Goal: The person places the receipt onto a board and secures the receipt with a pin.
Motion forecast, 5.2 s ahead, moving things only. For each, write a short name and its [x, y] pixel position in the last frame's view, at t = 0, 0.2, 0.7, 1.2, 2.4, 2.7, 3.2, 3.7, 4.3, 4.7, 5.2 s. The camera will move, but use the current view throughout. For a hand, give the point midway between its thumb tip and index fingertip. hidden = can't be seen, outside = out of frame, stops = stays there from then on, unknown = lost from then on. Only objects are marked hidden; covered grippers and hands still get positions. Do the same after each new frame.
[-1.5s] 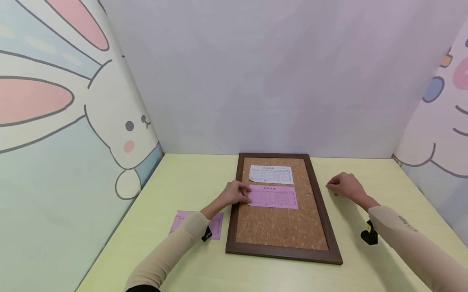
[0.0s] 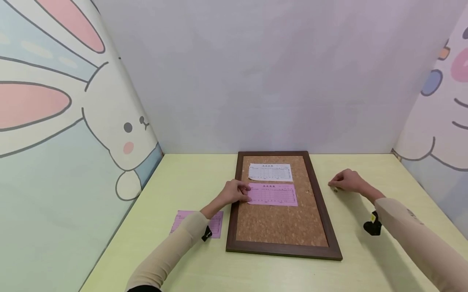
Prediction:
orange thumbtack: [329, 185] [331, 185] [332, 183] [334, 180] [297, 185] [290, 188] [290, 187] hidden hidden hidden hidden
right hand: [334, 186] [335, 186] [338, 189] [338, 183] [302, 186] [292, 191] [292, 190] [294, 189] [292, 190] [290, 192] [288, 192]

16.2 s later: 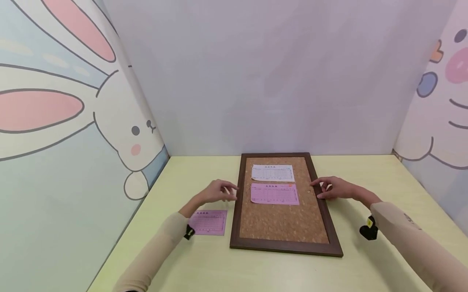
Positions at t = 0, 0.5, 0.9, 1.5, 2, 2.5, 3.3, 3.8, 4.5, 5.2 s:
pink paper receipt: [203, 222] [203, 222] [203, 222] [207, 224] [207, 224] [206, 219] [231, 200] [252, 200] [260, 205] [268, 210]
left hand: [236, 196] [179, 215] [182, 221] [188, 222] [190, 214] [188, 208] [212, 197] [230, 196] [239, 200] [248, 201]

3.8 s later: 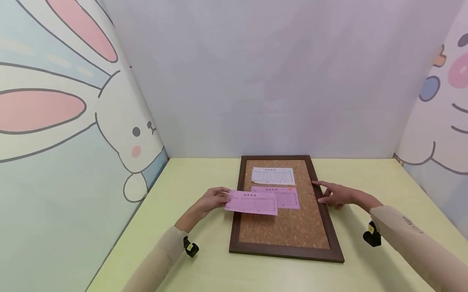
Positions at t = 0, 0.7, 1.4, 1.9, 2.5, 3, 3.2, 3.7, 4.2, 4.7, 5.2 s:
pink paper receipt: [252, 203] [260, 208] [268, 214] [273, 220] [274, 223] stops
small silver thumbtack: hidden hidden hidden hidden hidden [337, 194] [337, 194] [338, 195] [335, 192] [322, 186] [297, 193]
left hand: [230, 199] [239, 202] [248, 204] [254, 211] [255, 221] stops
right hand: [318, 195] [319, 195] [319, 195] [319, 195] [320, 193] [345, 185] [343, 195] [342, 197] [342, 196] [326, 189] [300, 197]

